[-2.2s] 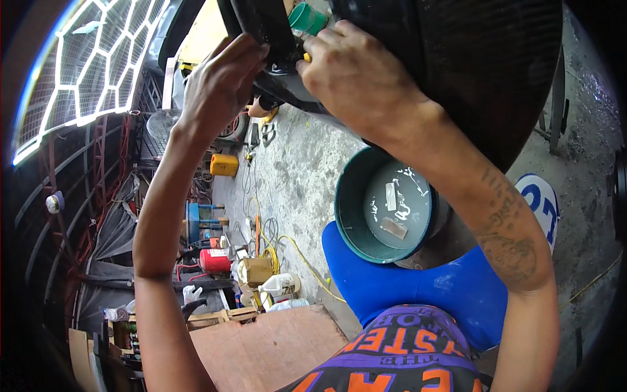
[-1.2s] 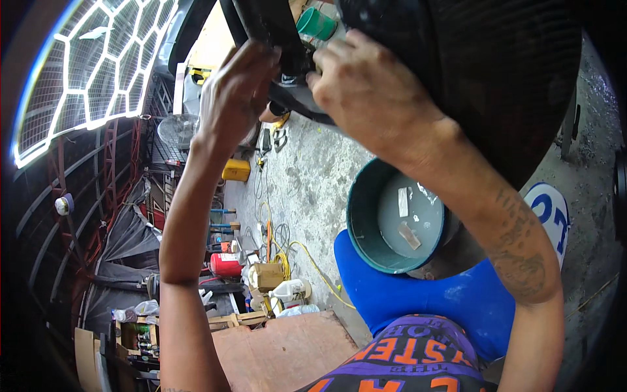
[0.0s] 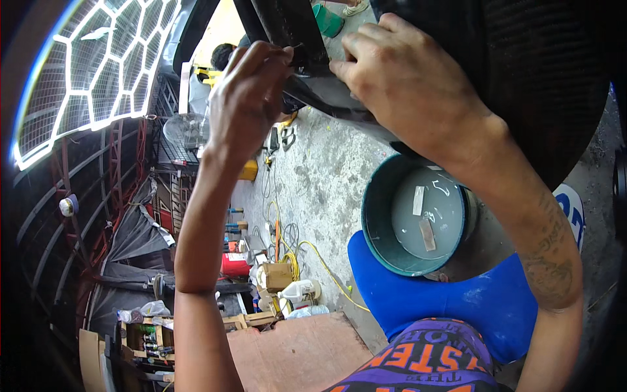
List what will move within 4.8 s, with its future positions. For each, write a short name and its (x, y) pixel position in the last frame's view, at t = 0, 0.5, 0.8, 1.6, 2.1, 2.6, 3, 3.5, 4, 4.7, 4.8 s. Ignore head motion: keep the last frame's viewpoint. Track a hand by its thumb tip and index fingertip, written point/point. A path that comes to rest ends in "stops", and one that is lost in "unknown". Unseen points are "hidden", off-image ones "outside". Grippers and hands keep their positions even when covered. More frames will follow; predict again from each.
black sandpaper piece: (292, 54) (291, 50) (295, 46) (295, 54) (293, 52) (256, 99) (423, 220) (435, 223) (424, 195) (404, 203) (394, 201)
black sanding stick: hidden hidden hidden hidden hidden hidden (417, 226) (431, 226) hidden hidden hidden
left hand: (284, 59)/(293, 42) (289, 56)/(296, 43) (289, 56)/(294, 39) (285, 61)/(296, 43) (284, 53)/(299, 39) (252, 124)/(249, 110) (423, 227)/(422, 216) (436, 228)/(433, 218) (428, 208)/(432, 203) (405, 211)/(405, 204) (394, 207)/(393, 199)
right hand: (354, 67)/(345, 59) (353, 72)/(362, 67) (360, 76)/(368, 70) (362, 80)/(374, 76) (355, 84)/(366, 75) (353, 81)/(357, 69) (295, 12)/outside (300, 36)/(269, 10) (306, 35)/(268, 12) (294, 37)/(265, 15) (294, 39)/(262, 17)

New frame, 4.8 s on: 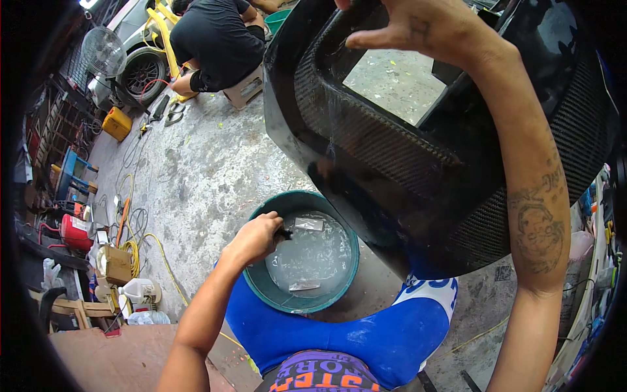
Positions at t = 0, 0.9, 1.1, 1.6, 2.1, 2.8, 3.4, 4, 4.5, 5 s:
black sandpaper piece: (282, 234) (286, 170) (308, 223) hidden hidden (301, 234) (298, 232) (294, 230) (302, 229) (298, 233)
left hand: (282, 240)/(282, 231) (279, 184)/(280, 174) (305, 230)/(304, 225) (322, 264)/(327, 263) (329, 241)/(330, 238) (300, 233)/(299, 232) (307, 246)/(305, 242) (287, 224)/(290, 228) (282, 226)/(291, 230) (275, 223)/(290, 230)
right hand: (349, 45)/outside (360, 32)/(343, 3) (366, 34)/(346, 2) (378, 47)/(349, 8) (285, 246)/(288, 227) (308, 243)/(311, 236) (314, 250)/(318, 246) (300, 233)/(304, 229) (308, 235)/(309, 230) (308, 242)/(305, 233)

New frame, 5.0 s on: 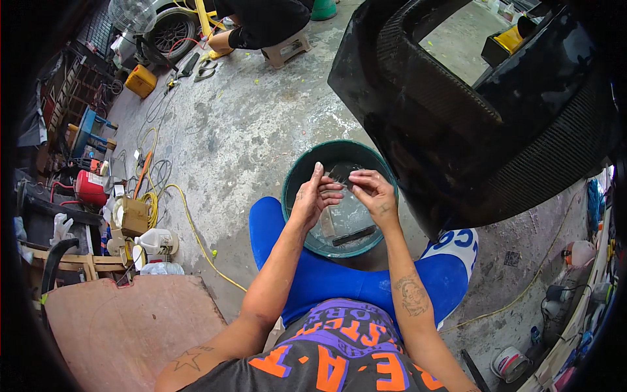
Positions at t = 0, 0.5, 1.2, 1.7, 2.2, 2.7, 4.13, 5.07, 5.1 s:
black sandpaper piece: (345, 178) (351, 189) (351, 190) (353, 186) (348, 187) (346, 196) (342, 197) (343, 233) (346, 240)
left hand: (324, 167)/(335, 176) (346, 188)/(338, 176) (345, 188)/(345, 180) (332, 178)/(337, 175) (333, 182)/(333, 177) (345, 196)/(345, 192) (308, 171)/(296, 163) (295, 175)/(282, 162) (292, 180)/(283, 171)
right hand: (353, 187)/(352, 178) (358, 184)/(358, 182) (352, 198)/(355, 192) (359, 201)/(361, 191) (364, 195)/(366, 187) (352, 195)/(350, 192) (344, 201)/(346, 197) (342, 233)/(345, 226) (350, 241)/(353, 234)

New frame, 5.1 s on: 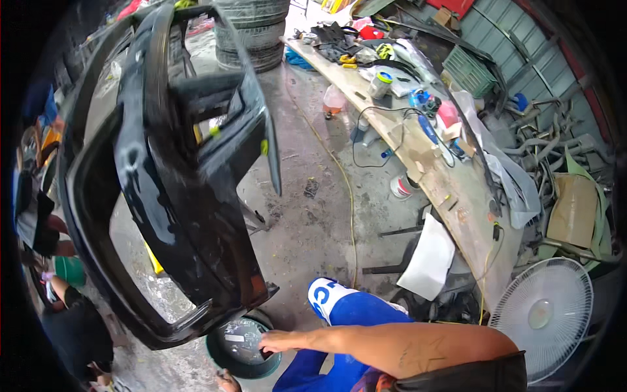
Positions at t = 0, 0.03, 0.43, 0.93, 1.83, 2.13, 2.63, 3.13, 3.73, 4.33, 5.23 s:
black sandpaper piece: (265, 352) (270, 352) (295, 312) (350, 190) (347, 103) (360, 125) (361, 117) (372, 123) (381, 68) (354, 39) (202, 89)
pale wooden sanding block: hidden hidden hidden hidden (387, 110) (387, 110) (387, 110) (387, 110) (387, 84) (347, 60) (183, 133)
left hand: (227, 366)/(217, 370) (231, 369)/(223, 371) (288, 374)/(288, 376) (341, 221)/(321, 215) (353, 103)/(345, 109) (366, 124)/(358, 128) (367, 116)/(361, 120) (378, 121)/(369, 126) (390, 66)/(381, 74) (355, 33)/(342, 39) (179, 111)/(155, 147)
right hand: (266, 353)/(261, 349) (270, 351)/(266, 348) (295, 310)/(293, 305) (352, 186)/(348, 187) (405, 111)/(402, 113) (394, 111)/(392, 113) (385, 97)/(382, 96) (389, 115)/(393, 112) (403, 73)/(394, 76) (379, 46)/(365, 53) (239, 67)/(213, 63)

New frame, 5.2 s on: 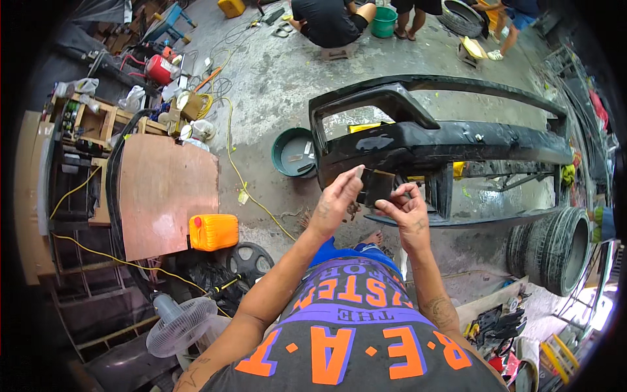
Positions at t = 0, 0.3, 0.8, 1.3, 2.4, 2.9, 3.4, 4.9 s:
black sandpaper piece: (375, 187) (324, 183) (273, 160) (242, 130) (238, 96) (236, 115) (229, 106) (225, 92)
pale wooden sanding block: (382, 174) (332, 167) (288, 151) hidden (230, 111) (234, 109) (231, 91) (240, 100)
left hand: (355, 179)/(362, 165) (323, 180)/(328, 165) (266, 153)/(279, 150) (239, 121)/(249, 125) (236, 85)/(241, 98) (233, 81)/(239, 102) (227, 73)/(235, 82) (220, 91)/(231, 80)
right hand: (381, 203)/(398, 194) (335, 188)/(339, 178) (277, 168)/(284, 163) (245, 139)/(251, 139) (243, 98)/(248, 101) (239, 113)/(243, 115) (233, 107)/(239, 110) (227, 96)/(237, 95)

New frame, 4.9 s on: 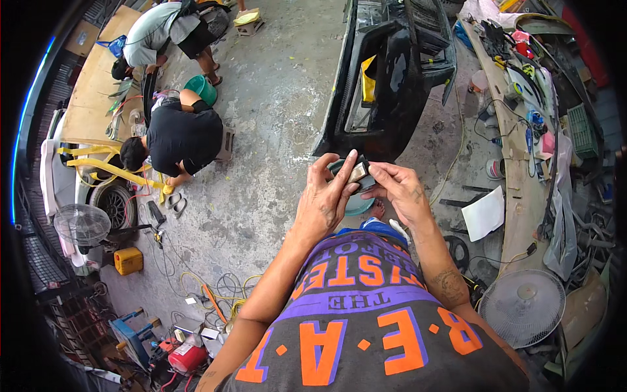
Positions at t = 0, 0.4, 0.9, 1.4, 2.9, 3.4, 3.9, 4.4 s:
black sandpaper piece: (361, 176) (359, 180) (355, 187) (370, 181) (345, 198) (326, 162) (310, 159) (343, 190)
pale wooden sanding block: (357, 173) (354, 178) (352, 184) (369, 183) (343, 199) (327, 162) (335, 178) (341, 189)
left hand: (355, 187)/(355, 155) (349, 189)/(353, 158) (349, 197)/(353, 167) (368, 195)/(373, 166) (347, 199)/(347, 198) (330, 166)/(329, 161) (315, 165)/(318, 160) (344, 193)/(343, 192)
right hand: (374, 167)/(363, 164) (371, 173)/(359, 170) (363, 181)/(355, 178) (375, 178)/(376, 181) (372, 303)/(366, 307) (381, 219)/(384, 216) (329, 148)/(342, 131) (329, 198)/(343, 204)

